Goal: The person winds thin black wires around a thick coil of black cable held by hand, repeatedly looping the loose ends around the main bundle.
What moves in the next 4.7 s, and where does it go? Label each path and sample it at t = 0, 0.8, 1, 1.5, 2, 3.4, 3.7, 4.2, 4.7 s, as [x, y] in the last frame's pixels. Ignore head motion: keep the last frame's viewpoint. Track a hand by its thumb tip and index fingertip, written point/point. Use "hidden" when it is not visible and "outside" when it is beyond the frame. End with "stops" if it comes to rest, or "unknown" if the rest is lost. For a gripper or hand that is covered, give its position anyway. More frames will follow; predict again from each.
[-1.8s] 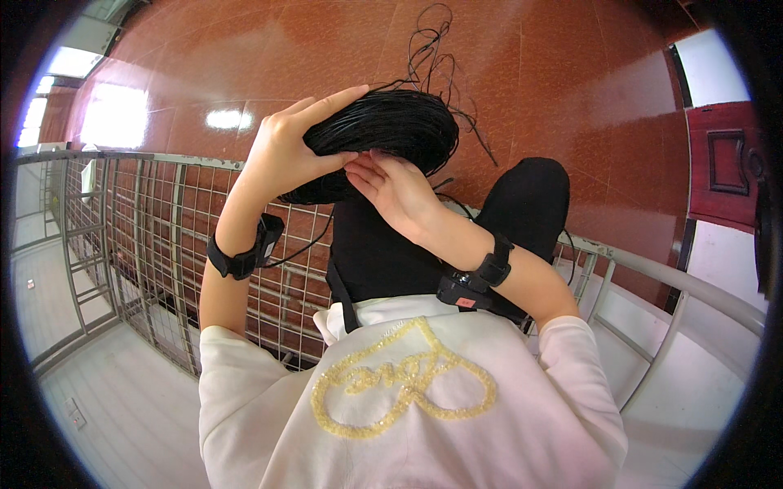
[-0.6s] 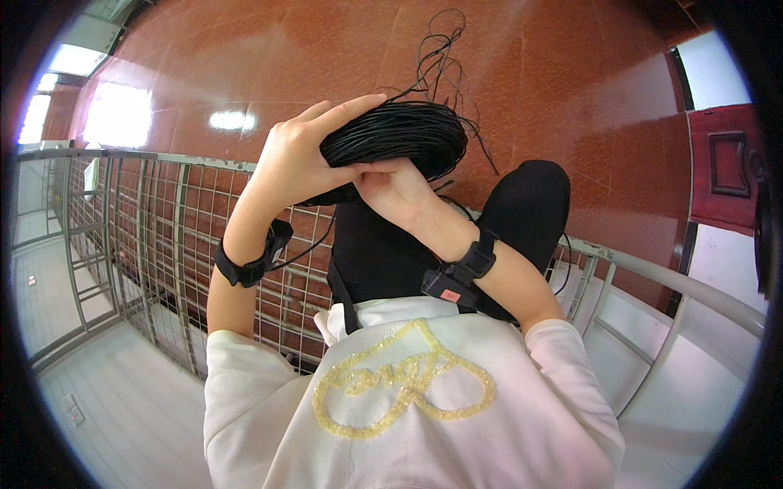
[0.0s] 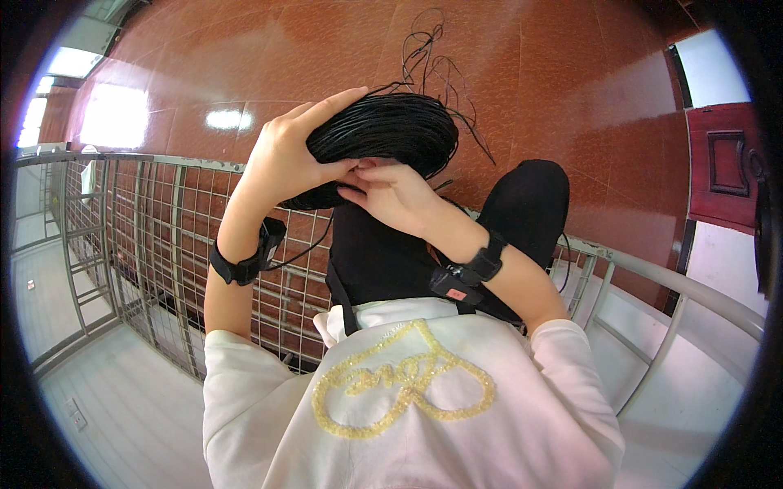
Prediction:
coil of black cable: [373, 142] [379, 150] [379, 149] [382, 157] [381, 158] [381, 163] [383, 167] [387, 169] [391, 173]
left hand: [346, 163]/[360, 92] [351, 165]/[371, 94] [346, 164]/[364, 96] [346, 180]/[360, 113] [348, 174]/[345, 118] [342, 188]/[337, 131] [379, 191]/[383, 142] [376, 185]/[364, 148] [376, 184]/[382, 136]
right hand: [362, 173]/[346, 158] [444, 103]/[432, 87] [466, 80]/[446, 70] [393, 96]/[404, 98] [446, 141]/[453, 124] [424, 184]/[440, 148] [397, 199]/[418, 152] [456, 127]/[439, 109] [481, 79]/[481, 78]

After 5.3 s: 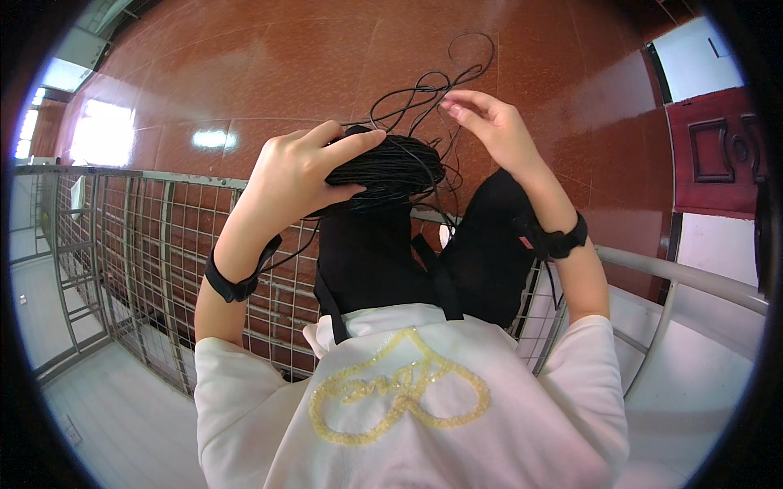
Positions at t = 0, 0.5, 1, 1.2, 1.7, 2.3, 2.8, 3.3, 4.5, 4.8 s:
coil of black cable: [371, 174] [354, 173] [344, 170] [344, 169] [347, 169] [350, 165] [351, 168] [347, 163] [348, 155] [350, 155]
left hand: [356, 186]/[379, 135] [356, 199]/[383, 150] [367, 197]/[391, 143] [368, 193]/[390, 138] [367, 193]/[390, 140] [357, 187]/[377, 132] [360, 191]/[379, 140] [348, 178]/[360, 123] [344, 167]/[360, 109] [345, 166]/[356, 110]
right hand: [457, 108]/[447, 98] [429, 104]/[431, 84] [439, 105]/[432, 85] [436, 99]/[429, 80] [422, 79]/[417, 96] [446, 89]/[443, 96] [450, 94]/[439, 100] [450, 104]/[428, 94] [446, 102]/[438, 88] [462, 82]/[449, 68]

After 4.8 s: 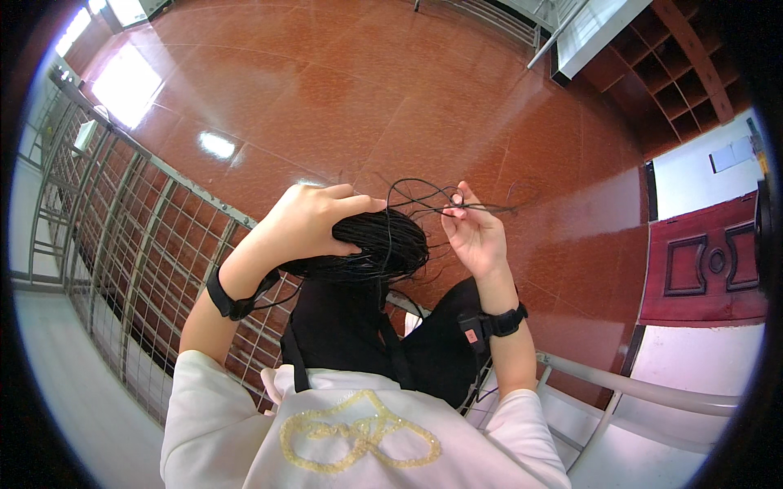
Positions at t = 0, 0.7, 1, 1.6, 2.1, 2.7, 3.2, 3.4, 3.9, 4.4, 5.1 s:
left hand: [352, 250]/[377, 206] [359, 257]/[396, 217] [362, 262]/[398, 224] [356, 257]/[386, 216] [354, 251]/[381, 210] [355, 248]/[382, 206] [357, 255]/[384, 214] [357, 263]/[388, 222] [359, 272]/[392, 230] [357, 267]/[388, 223] [359, 267]/[395, 227]
right hand: [469, 201]/[463, 186] [454, 213]/[449, 212] [452, 239]/[450, 227] [454, 212]/[452, 237] [460, 211]/[469, 222] [458, 224]/[457, 212] [481, 226]/[480, 225] [448, 240]/[433, 233] [442, 194]/[427, 193] [432, 230]/[423, 227] [451, 253]/[446, 245]

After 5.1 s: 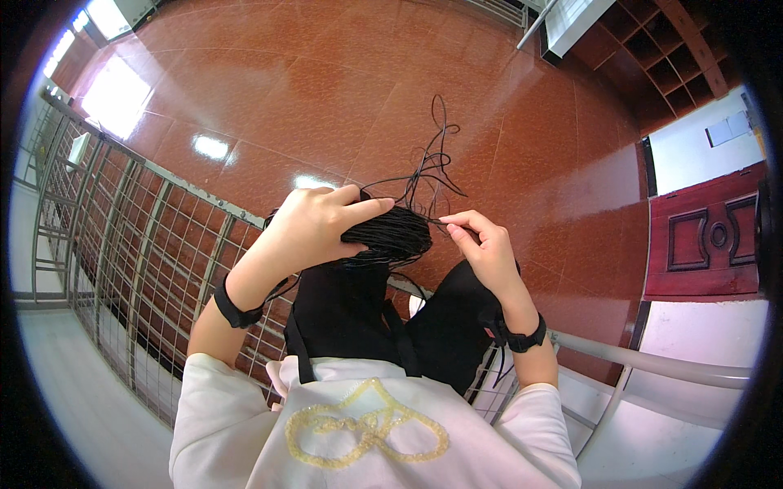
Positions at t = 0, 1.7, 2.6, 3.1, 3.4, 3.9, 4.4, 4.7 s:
left hand: [355, 247]/[389, 203] [357, 244]/[384, 199] [356, 246]/[381, 200] [356, 251]/[380, 204] [361, 253]/[389, 208] stops
right hand: [448, 228]/[443, 220] [410, 206]/[408, 206] [371, 161]/[367, 158] [420, 175]/[412, 179] [412, 159]/[416, 164] [419, 156]/[419, 168] [423, 148]/[430, 172] [432, 145]/[436, 173]

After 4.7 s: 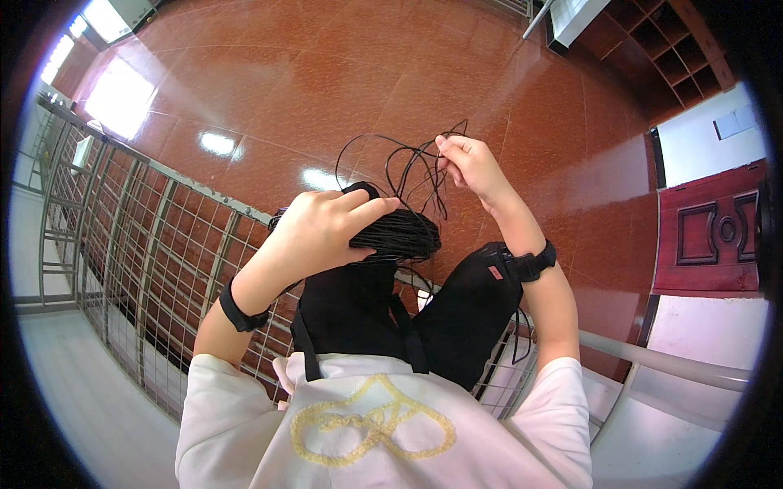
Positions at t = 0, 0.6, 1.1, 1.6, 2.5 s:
right hand: [438, 136]/[443, 165] [437, 152]/[431, 134] [446, 162]/[438, 143] [448, 167]/[451, 157] [462, 163]/[474, 185]

